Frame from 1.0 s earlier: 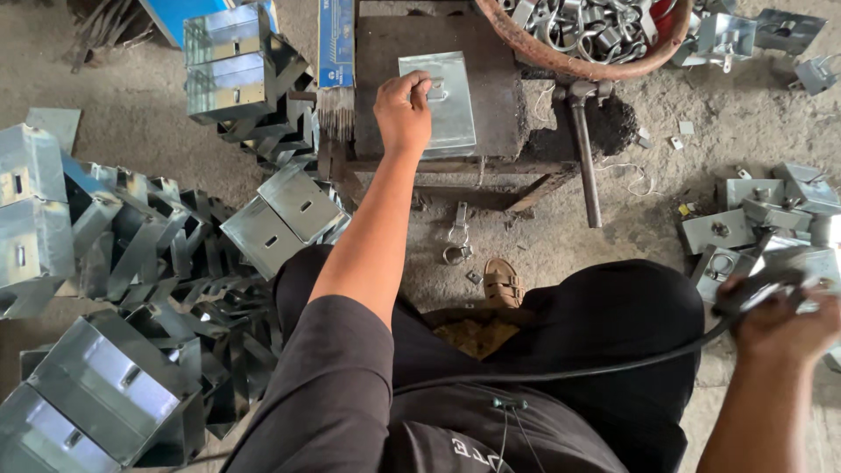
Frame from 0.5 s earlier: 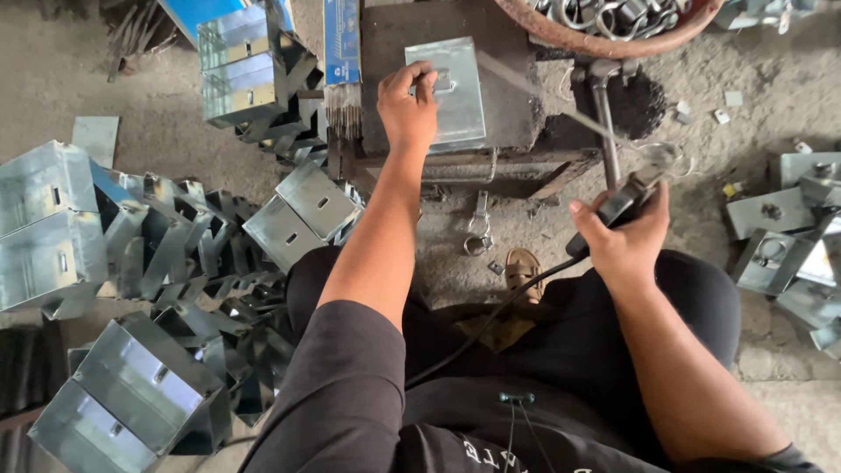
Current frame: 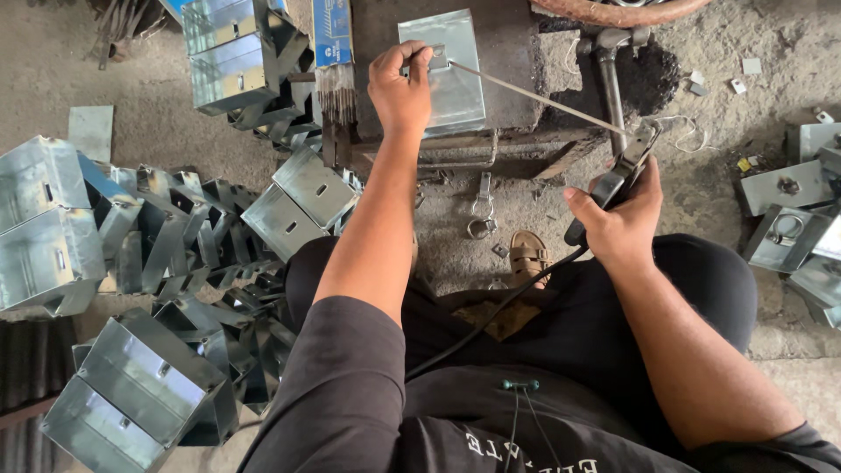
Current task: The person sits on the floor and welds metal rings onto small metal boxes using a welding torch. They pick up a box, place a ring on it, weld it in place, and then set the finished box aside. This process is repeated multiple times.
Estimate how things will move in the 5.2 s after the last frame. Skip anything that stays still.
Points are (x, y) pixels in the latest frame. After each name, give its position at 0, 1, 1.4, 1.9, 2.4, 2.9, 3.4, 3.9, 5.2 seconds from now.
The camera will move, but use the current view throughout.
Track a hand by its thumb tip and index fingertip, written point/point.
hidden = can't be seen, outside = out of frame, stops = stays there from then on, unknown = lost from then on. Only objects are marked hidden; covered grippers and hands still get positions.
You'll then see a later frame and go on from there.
welding torch with electrode rod: (615, 183) (617, 182) (621, 180) (619, 175) (618, 173) (648, 172) (649, 162) (700, 158) (679, 152)
small metal box with ring: (443, 72) (449, 74) (446, 75) (449, 69) (449, 68) (438, 73) (438, 73) (440, 63) (489, 81)
left hand: (428, 51)/(420, 48) (421, 57)/(415, 45) (431, 51)/(418, 50) (421, 50)/(409, 46) (429, 46)/(404, 34) (424, 46)/(381, 28) (487, 121)/(399, 90) (385, 130)/(463, 116) (415, 136)/(408, 52)
right hand: (573, 189)/(614, 168) (580, 183)/(619, 165) (584, 184)/(618, 163) (582, 181)/(615, 159) (580, 180)/(614, 157) (623, 165)/(655, 148) (670, 140)/(668, 135) (740, 135)/(713, 125) (653, 162)/(669, 151)

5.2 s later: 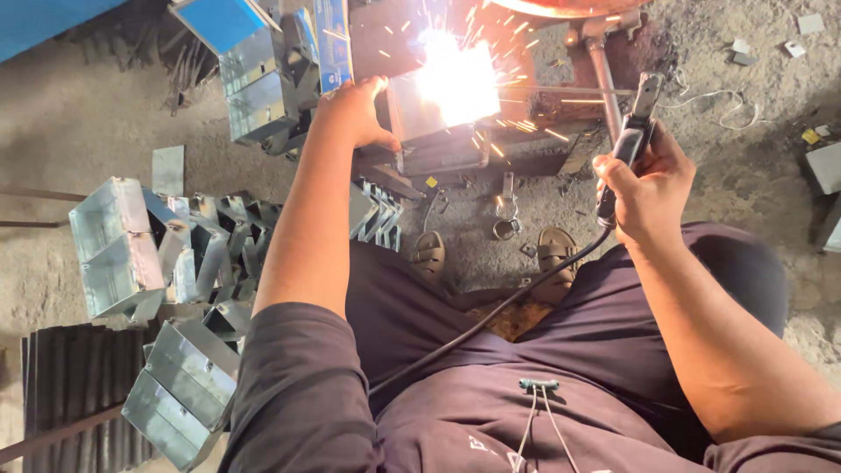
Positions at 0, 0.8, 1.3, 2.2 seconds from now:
welding torch with electrode rod: (629, 145) (630, 152) (655, 145) (415, 256)
small metal box with ring: (443, 96) (447, 92) (440, 89) (366, 127)
left hand: (394, 152)/(381, 77) (397, 148)/(385, 76) (402, 150)/(378, 55) (314, 122)/(296, 115)
right hand: (605, 158)/(620, 145) (612, 157)/(620, 149) (661, 131)/(663, 118) (418, 264)/(399, 229)

